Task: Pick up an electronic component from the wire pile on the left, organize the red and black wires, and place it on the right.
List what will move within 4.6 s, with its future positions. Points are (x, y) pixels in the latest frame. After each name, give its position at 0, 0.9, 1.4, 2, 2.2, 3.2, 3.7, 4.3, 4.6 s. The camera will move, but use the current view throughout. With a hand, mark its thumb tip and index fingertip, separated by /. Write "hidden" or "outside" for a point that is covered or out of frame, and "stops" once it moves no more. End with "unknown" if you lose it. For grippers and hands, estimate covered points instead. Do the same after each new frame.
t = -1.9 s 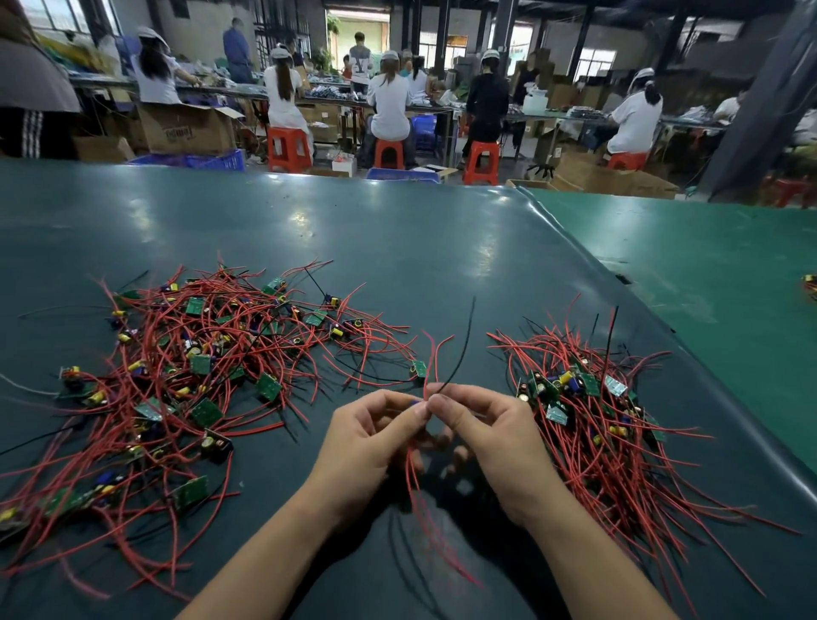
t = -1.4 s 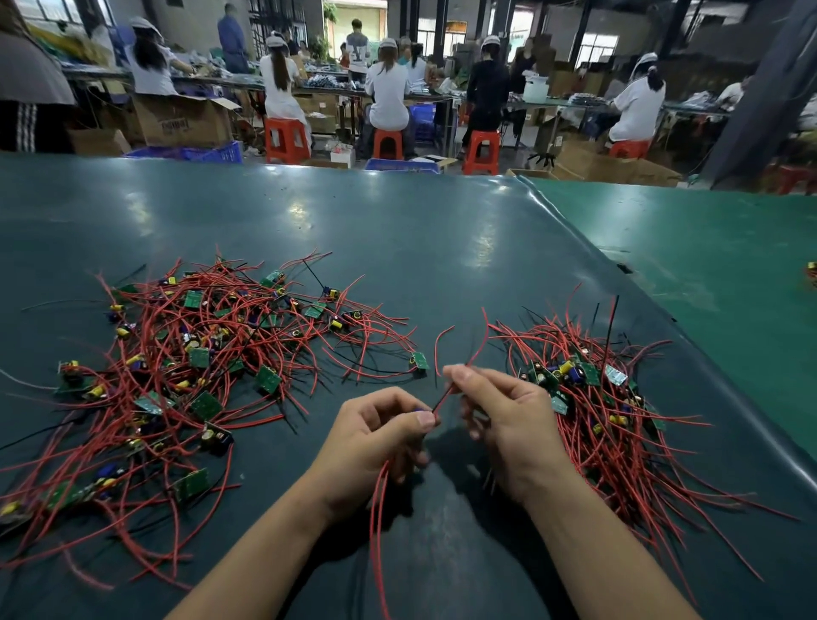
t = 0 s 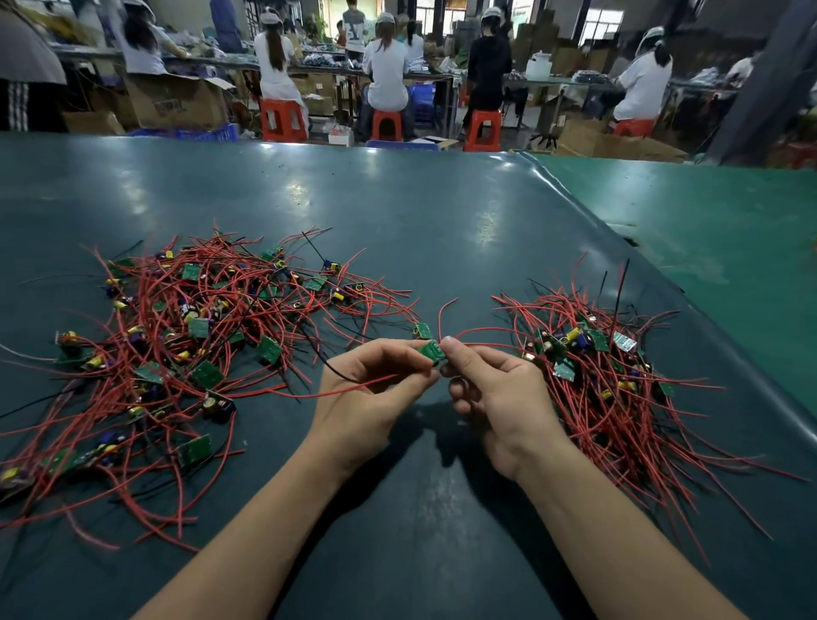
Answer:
small circuit board with red and black wires: (434, 353) (386, 341) (476, 321) (578, 338) stops
small circuit board with red and black wires: (268, 349) (268, 349) (268, 349) (290, 336) (298, 332) (416, 351) (388, 370) (404, 427) (393, 453)
left hand: (436, 379)/(429, 365) (376, 334)/(386, 345) (377, 304)/(406, 365) (295, 350)/(267, 337) (316, 321)/(291, 316) (383, 335)/(382, 332) (393, 337)/(409, 345) (446, 400)/(426, 412) (440, 423)/(428, 432)
right hand: (441, 345)/(436, 356) (434, 350)/(432, 343) (466, 323)/(469, 342) (505, 313)/(485, 343) (473, 324)/(459, 357) (443, 338)/(442, 343) (435, 349)/(426, 334) (472, 323)/(460, 350) (534, 308)/(516, 318)

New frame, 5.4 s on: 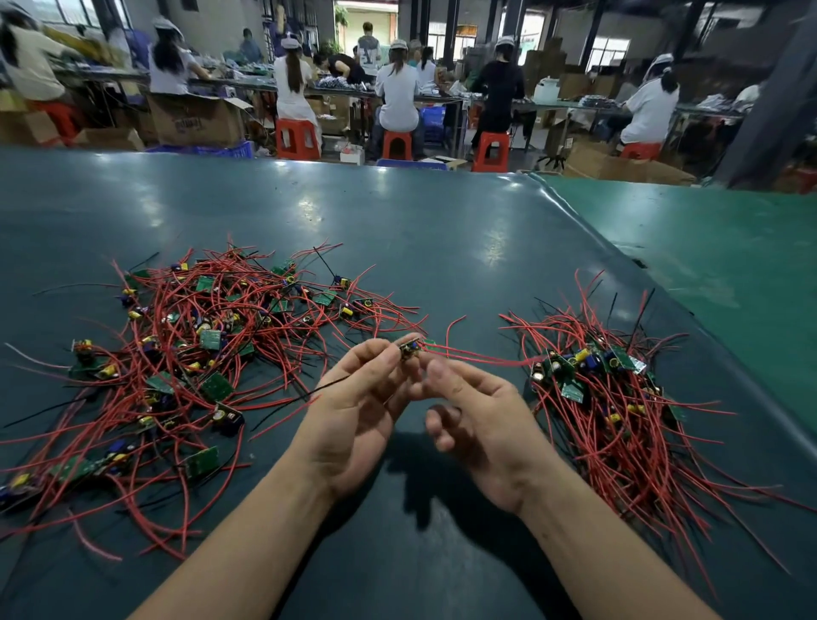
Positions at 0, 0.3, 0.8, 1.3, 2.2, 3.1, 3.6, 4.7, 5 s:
small circuit board with red and black wires: (410, 348) (427, 369) (391, 349) (425, 378) (417, 385) (558, 346) stops
small circuit board with red and black wires: (209, 339) (209, 339) (209, 339) (209, 339) (209, 339) (200, 341) hidden (410, 374) (416, 370)
left hand: (393, 357)/(387, 345) (432, 389)/(418, 361) (399, 368)/(366, 353) (430, 396)/(394, 380) (414, 358)/(392, 379) (259, 366)/(230, 335) (259, 343)/(245, 288) (374, 345)/(393, 340) (405, 356)/(420, 352)
right hand: (425, 375)/(405, 366) (440, 357)/(434, 379) (508, 327)/(482, 343) (488, 335)/(474, 347) (409, 402)/(419, 381) (473, 347)/(443, 358) (460, 357)/(430, 372) (446, 365)/(437, 363) (426, 393)/(416, 375)

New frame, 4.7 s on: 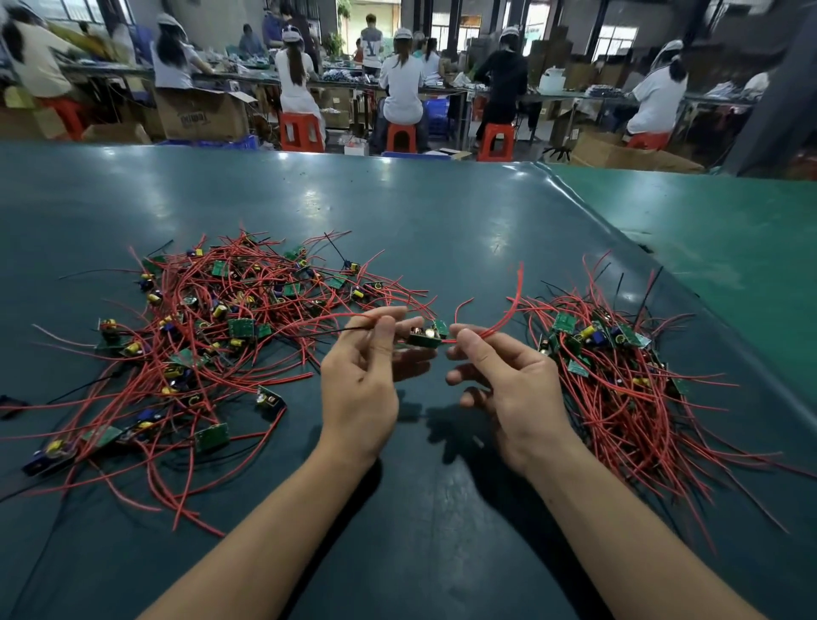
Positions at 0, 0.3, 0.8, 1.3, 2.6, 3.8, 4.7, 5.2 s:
small circuit board with red and black wires: (425, 339) (431, 336) (444, 382) (439, 391) (396, 384) (443, 338) (426, 358) (417, 349)
left hand: (388, 319)/(406, 314) (417, 330)/(431, 327) (448, 352)/(473, 376) (466, 373)/(479, 380) (435, 373)/(437, 379) (430, 342)/(437, 336) (436, 377)/(401, 361) (424, 375)/(395, 353)
right hand: (457, 338)/(449, 335) (438, 365)/(429, 346) (464, 335)/(449, 356) (473, 345)/(460, 350) (548, 304)/(521, 315) (450, 343)/(437, 332) (523, 305)/(523, 318) (558, 297)/(535, 293)

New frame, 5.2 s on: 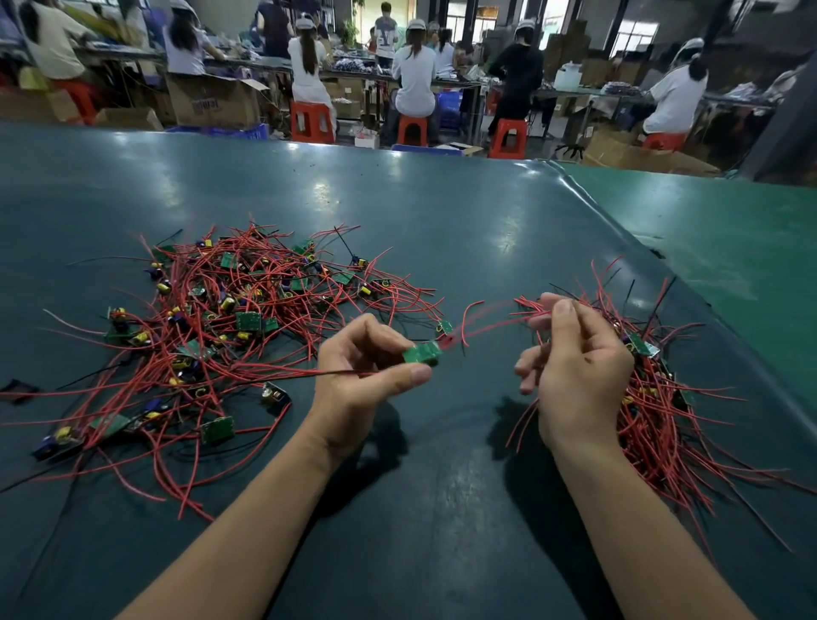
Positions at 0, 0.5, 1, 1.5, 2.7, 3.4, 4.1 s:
small circuit board with red and black wires: (423, 354) (410, 324) (407, 323) (416, 372) (606, 336) stops
small circuit board with red and black wires: hidden hidden hidden hidden hidden (354, 301) (453, 341)
left hand: (429, 379)/(401, 355) (404, 336)/(397, 317) (397, 312)/(410, 324) (425, 340)/(418, 398) (234, 344)/(207, 328) (356, 307)/(337, 266) (433, 357)/(446, 345)
right hand: (566, 305)/(544, 300) (438, 352)/(475, 295) (418, 369)/(447, 294) (434, 386)/(423, 328) (511, 320)/(488, 353) (449, 338)/(427, 367) (463, 339)/(459, 335)

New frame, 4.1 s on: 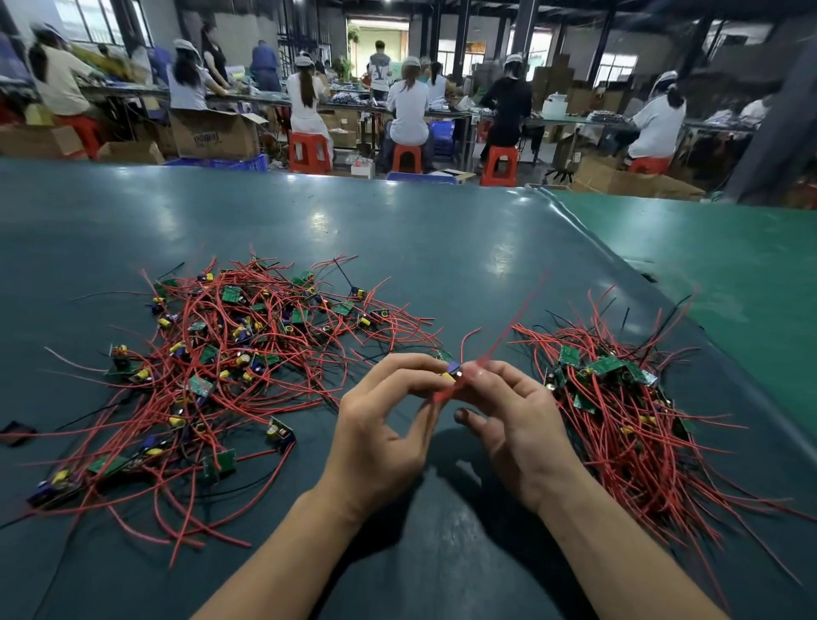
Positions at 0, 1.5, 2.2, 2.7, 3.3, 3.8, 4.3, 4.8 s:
small circuit board with red and black wires: (453, 375) (453, 363) (438, 278) stops
small circuit board with red and black wires: hidden hidden hidden hidden (314, 283) (392, 347) (402, 350) (424, 369)
left hand: (435, 391)/(446, 379) (430, 374)/(439, 389) (411, 374)/(411, 396) unknown
right hand: (463, 373)/(460, 369) (466, 371)/(461, 364) (432, 313)/(426, 314) (232, 387)/(250, 341) (387, 225)/(378, 262) (492, 342)/(458, 360) (407, 391)/(417, 354) (456, 356)/(435, 364)

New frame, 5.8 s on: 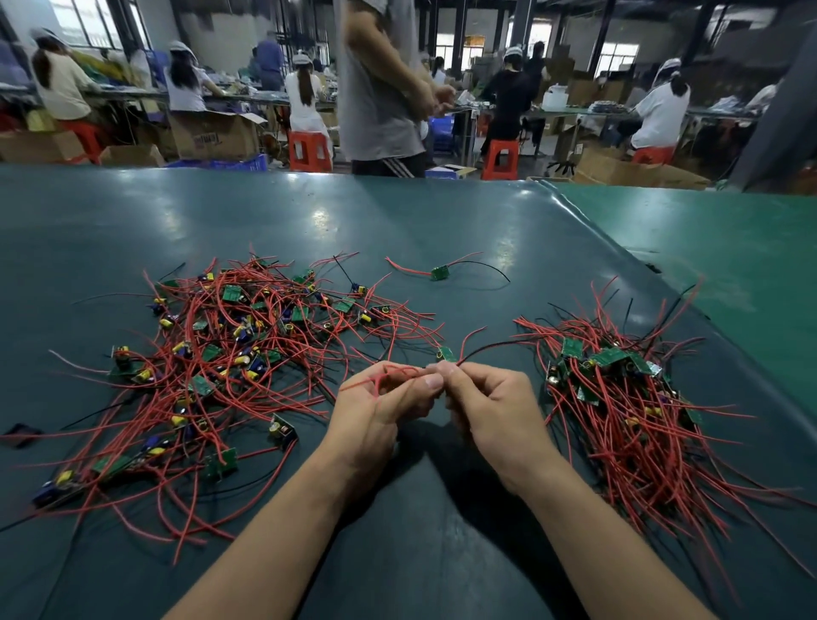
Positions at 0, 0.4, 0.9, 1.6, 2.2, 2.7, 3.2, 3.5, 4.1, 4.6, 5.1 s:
small circuit board with red and black wires: (428, 380) (418, 383) (393, 346) (430, 370) (431, 369) (423, 373) (411, 350) (437, 362) (625, 388) stops
small circuit board with red and black wires: hidden hidden hidden hidden hidden hidden hidden hidden hidden (279, 339) (406, 363)
left hand: (452, 391)/(431, 378) (431, 384)/(420, 375) (390, 346)/(388, 337) (434, 370)/(426, 349) (436, 372)/(428, 348) (427, 373)/(415, 352) (412, 352)/(403, 310) (429, 375)/(434, 324) (338, 358)/(312, 341) (289, 352)/(279, 328) (409, 366)/(413, 343)
right hand: (441, 362)/(431, 389) (505, 337)/(486, 353) (542, 320)/(517, 326) (452, 354)/(440, 370) (449, 355)/(442, 351) (566, 309)/(551, 330) (425, 380)/(401, 397) (434, 367)/(434, 401) (591, 344)/(569, 351) (481, 352)/(456, 379) (464, 360)/(452, 355)

